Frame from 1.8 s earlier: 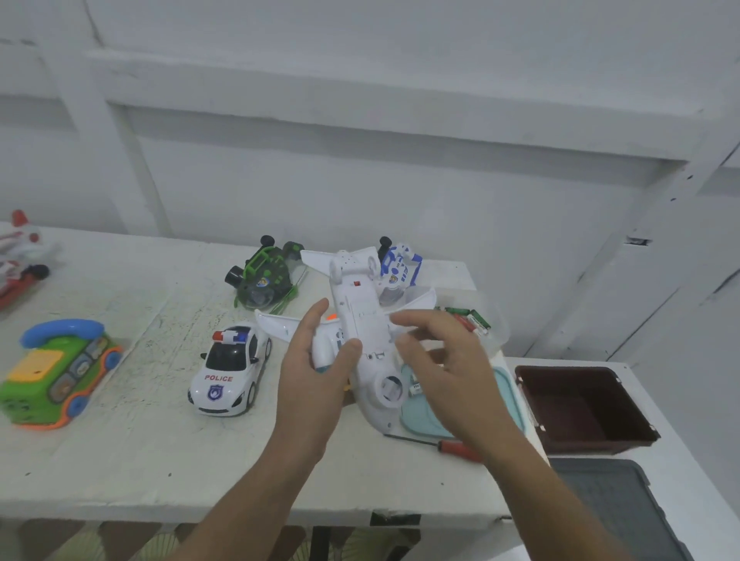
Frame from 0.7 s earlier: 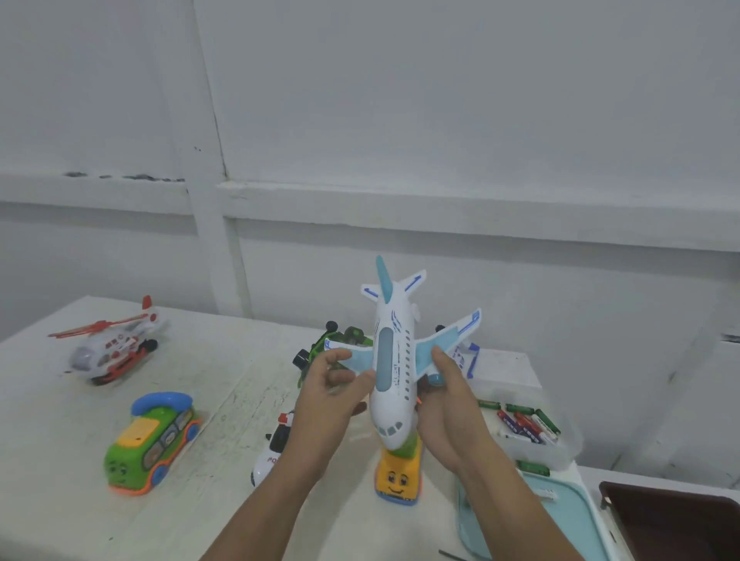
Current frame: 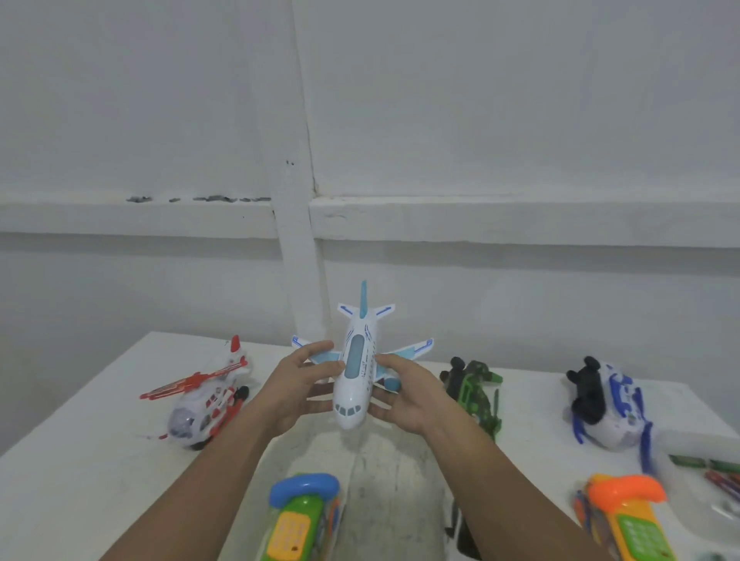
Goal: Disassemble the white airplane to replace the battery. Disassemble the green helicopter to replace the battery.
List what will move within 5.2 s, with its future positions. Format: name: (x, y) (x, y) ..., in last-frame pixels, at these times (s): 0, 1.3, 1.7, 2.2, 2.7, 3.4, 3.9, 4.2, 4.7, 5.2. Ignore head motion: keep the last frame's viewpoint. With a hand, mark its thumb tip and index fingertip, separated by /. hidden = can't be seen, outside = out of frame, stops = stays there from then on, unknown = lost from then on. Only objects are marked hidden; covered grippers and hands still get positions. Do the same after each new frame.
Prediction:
white toy airplane: (357, 361) (339, 402) stops
green toy helicopter: (472, 393) (472, 393) (458, 412) (479, 394) (594, 395) (683, 532) outside outside outside outside
left hand: (345, 367)/(339, 347) (363, 389)/(362, 363) (432, 393)/(436, 409) (454, 384)/(475, 377) (608, 397)/(583, 378) (715, 543)/(691, 499) outside/(688, 544) outside/(653, 530) outside/(649, 531) outside/(664, 526)
right hand: (369, 363)/(370, 363) (400, 354)/(407, 365) (455, 383)/(469, 390) (481, 385)/(500, 380) (637, 417)/(620, 381) outside outside outside outside outside

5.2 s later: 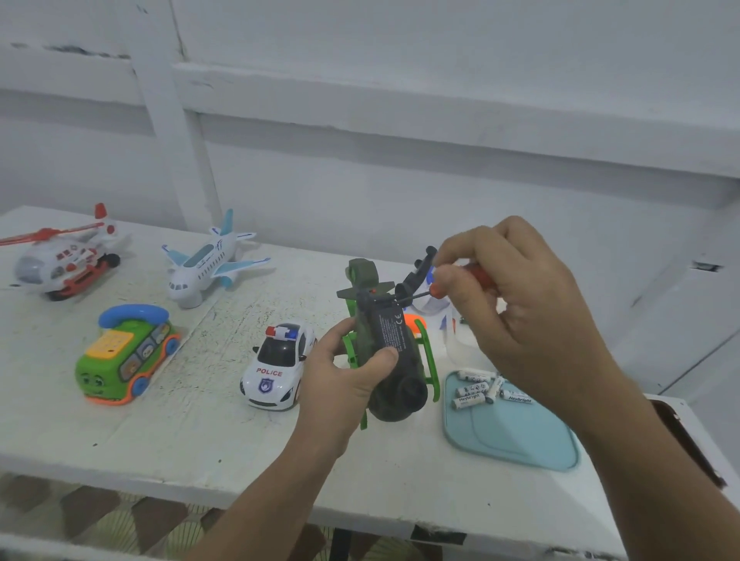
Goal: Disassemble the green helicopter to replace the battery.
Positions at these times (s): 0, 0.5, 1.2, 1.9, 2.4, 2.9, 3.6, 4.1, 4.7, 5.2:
green toy helicopter: (387, 349) (392, 342) (400, 335) (407, 323) (413, 311) (417, 293) (403, 254) (433, 252) (507, 253) (509, 263)
red-handled screwdriver: (449, 286) (428, 252) (443, 231) (451, 231) (472, 233) (455, 197) (483, 192) (531, 207) (562, 213) (562, 232)
left hand: (400, 344)/(372, 315) (394, 334)/(369, 310) (405, 330)/(378, 304) (413, 313)/(388, 295) (412, 304)/(395, 280) (420, 295)/(403, 267) (400, 240)/(409, 248) (441, 245)/(443, 246) (507, 247)/(503, 236) (494, 246)/(499, 245)
right hand: (443, 263)/(436, 265) (433, 246)/(424, 200) (439, 235)/(448, 169) (435, 245)/(473, 162) (456, 240)/(506, 177) (441, 208)/(466, 130) (455, 191)/(487, 131) (499, 201)/(560, 146) (549, 210)/(602, 159) (553, 231)/(595, 187)

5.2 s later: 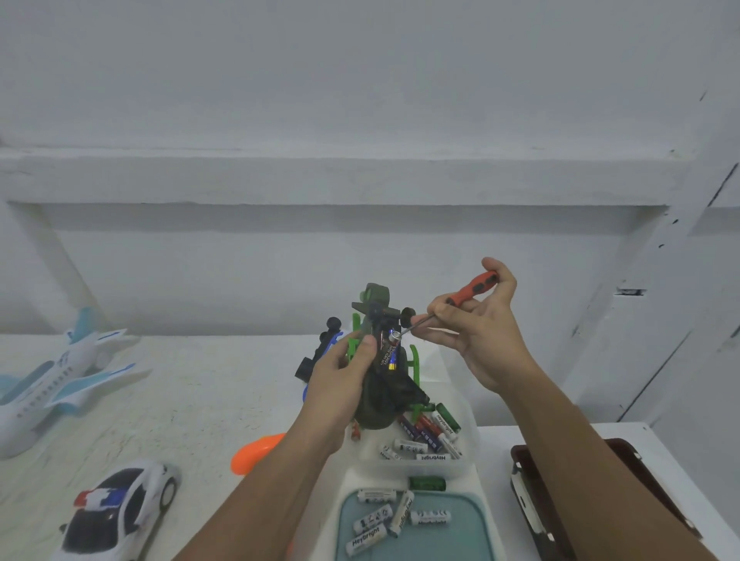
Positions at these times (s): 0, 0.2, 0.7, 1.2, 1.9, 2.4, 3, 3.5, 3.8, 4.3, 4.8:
green toy helicopter: (382, 364) (383, 365) (385, 373) (384, 380) (376, 377) (376, 376) (378, 375) (374, 376) (373, 381) (377, 386) (379, 391)
red-handled screwdriver: (458, 298) (469, 318) (488, 359) (450, 384) (448, 425) (477, 421) (437, 385) (473, 369) (450, 344) (440, 345) (458, 322)
black and silver battery: (391, 349) (398, 357) (424, 400) hidden hidden hidden hidden hidden hidden hidden hidden
blue battery: (394, 359) (394, 359) (394, 359) (394, 359) (392, 356) (394, 367) (398, 379) (436, 420) stops
red battery: hidden hidden hidden hidden hidden hidden hidden hidden hidden (378, 382) (393, 398)
left hand: (371, 336)/(380, 331) (377, 342)/(379, 333) (391, 349)/(372, 333) (386, 357)/(372, 338) (374, 355)/(358, 339) (376, 353)/(356, 339) (375, 358)/(352, 338) (371, 356)/(351, 337) (367, 360)/(359, 336) (362, 371)/(363, 347) (364, 371)/(362, 349)
right hand: (432, 312)/(471, 255) (446, 331)/(482, 273) (467, 365)/(507, 315) (429, 386)/(478, 360) (450, 434)/(454, 434) (488, 428)/(506, 422) (441, 380)/(443, 375) (485, 353)/(511, 338) (459, 330)/(478, 314) (443, 326)/(461, 314) (461, 290)/(466, 273)

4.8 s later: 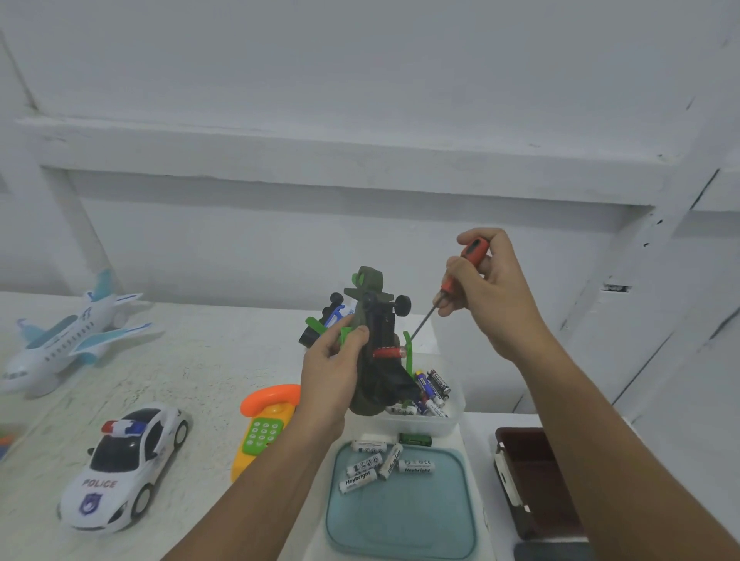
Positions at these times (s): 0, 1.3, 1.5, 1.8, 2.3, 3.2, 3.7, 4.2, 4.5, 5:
green toy helicopter: (376, 347) (381, 338) (377, 339) (379, 339) (372, 339) (321, 360) (324, 380) (337, 386) (341, 390) (352, 401)
red-handled screwdriver: (449, 285) (424, 291) (429, 294) (416, 296) (433, 298) outside stops
red battery: (388, 352) (398, 359) (394, 357) (397, 357) (416, 384) hidden hidden hidden hidden hidden
white battery: (416, 465) (416, 465) (416, 465) (416, 465) (416, 465) (416, 465) (416, 465) (414, 466) (422, 443) (400, 353)
left hand: (364, 328)/(363, 311) (381, 321)/(369, 300) (376, 321)/(367, 302) (379, 320)/(362, 300) (375, 317)/(360, 303) (306, 352)/(325, 351) (311, 374)/(326, 370) (322, 381)/(333, 372) (328, 389)/(338, 377) (342, 399)/(348, 377)
right hand: (453, 257)/(458, 241) (423, 274)/(424, 262) (431, 272)/(431, 259) (416, 282)/(422, 271) (437, 278)/(444, 267) outside outside (425, 466)/(415, 448) (425, 455)/(429, 447) (407, 353)/(405, 326)

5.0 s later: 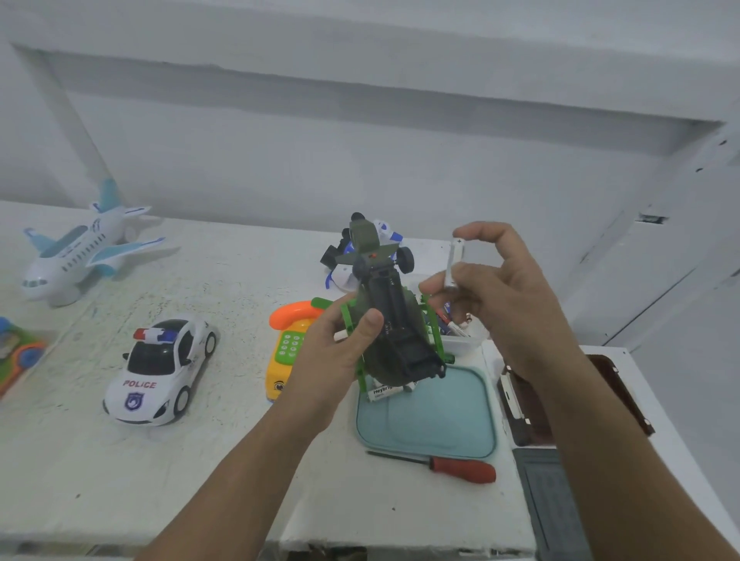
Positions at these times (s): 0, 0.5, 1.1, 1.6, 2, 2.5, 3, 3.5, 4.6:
green toy helicopter: (390, 315) (381, 312) (381, 310) (385, 302) (372, 292) (364, 290) (376, 297) (377, 304) (373, 300)
white battery: (454, 263) (383, 282) (374, 295) (378, 285) (362, 276) (362, 276) (362, 276) hidden hidden
white battery: (385, 391) (385, 391) (385, 391) (385, 391) (385, 391) (372, 392) (452, 265) (376, 284) (375, 293)
left hand: (383, 312)/(383, 293) (363, 294)/(384, 290) (362, 290)/(379, 280) (371, 284)/(384, 267) (352, 274)/(370, 269) (341, 272)/(359, 269) (356, 280)/(374, 274) (359, 283)/(375, 273) (353, 283)/(345, 282)
right hand: (455, 267)/(455, 237) (378, 288)/(390, 271) (379, 283)/(371, 275) (379, 269)/(381, 251) (427, 251)/(419, 260) (382, 403)/(368, 391) (450, 270)/(460, 252) (384, 288)/(381, 278) (431, 362)/(412, 355)

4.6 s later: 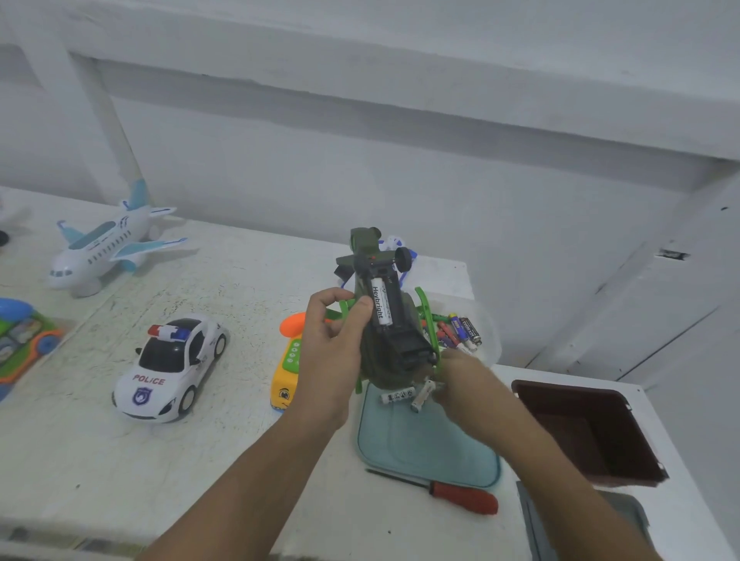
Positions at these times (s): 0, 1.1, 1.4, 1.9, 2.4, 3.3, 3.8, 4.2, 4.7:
green toy helicopter: (385, 316) (398, 326) (400, 327) (391, 321) (399, 324) (408, 327) (400, 329) (393, 335) (391, 340)
red-handled screwdriver: (439, 489) (439, 489) (439, 489) (439, 489) (439, 489) (439, 489) (439, 489) (439, 491) (485, 449)
white battery: (423, 394) (413, 315) (412, 312) (399, 302) hidden hidden hidden hidden hidden
left hand: (367, 297)/(359, 295) (384, 310)/(374, 304) (382, 308)/(375, 306) (374, 298)/(365, 297) (378, 299)/(370, 299) (429, 338)/(384, 312) (403, 321)/(371, 307) (395, 327)/(363, 316) (392, 333)/(360, 321)
right hand: (438, 383)/(419, 375) (411, 317)/(428, 330) (403, 314)/(438, 310) (435, 362)/(423, 332) (412, 299)/(407, 275) (408, 295)/(412, 287) (450, 310)/(460, 298) (455, 499)/(455, 468) (506, 448)/(501, 433)

